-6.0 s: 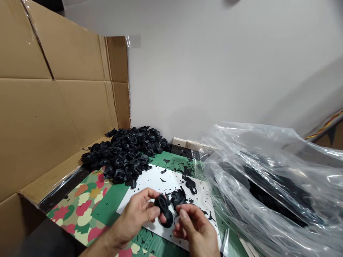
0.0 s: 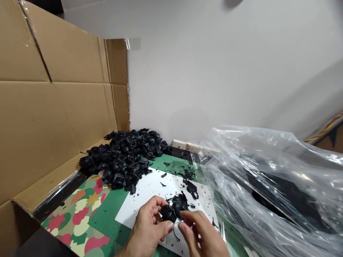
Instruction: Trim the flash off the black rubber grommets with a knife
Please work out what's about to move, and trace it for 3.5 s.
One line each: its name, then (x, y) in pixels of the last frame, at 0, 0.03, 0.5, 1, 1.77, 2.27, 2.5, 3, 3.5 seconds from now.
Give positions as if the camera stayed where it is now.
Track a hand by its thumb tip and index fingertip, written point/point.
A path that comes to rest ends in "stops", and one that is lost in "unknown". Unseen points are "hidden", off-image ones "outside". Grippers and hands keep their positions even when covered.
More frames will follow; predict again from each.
black rubber grommet: (168, 213) (169, 214) (174, 216) (165, 211) (164, 206) (166, 209) (170, 212) (172, 216) (176, 219)
left hand: (176, 224)/(169, 211) (175, 224)/(169, 211) (175, 226)/(171, 212) (167, 217)/(160, 202) (168, 215)/(161, 205) (165, 202)/(164, 203) (167, 204)/(163, 194) (171, 215)/(177, 205) (176, 233)/(181, 216)

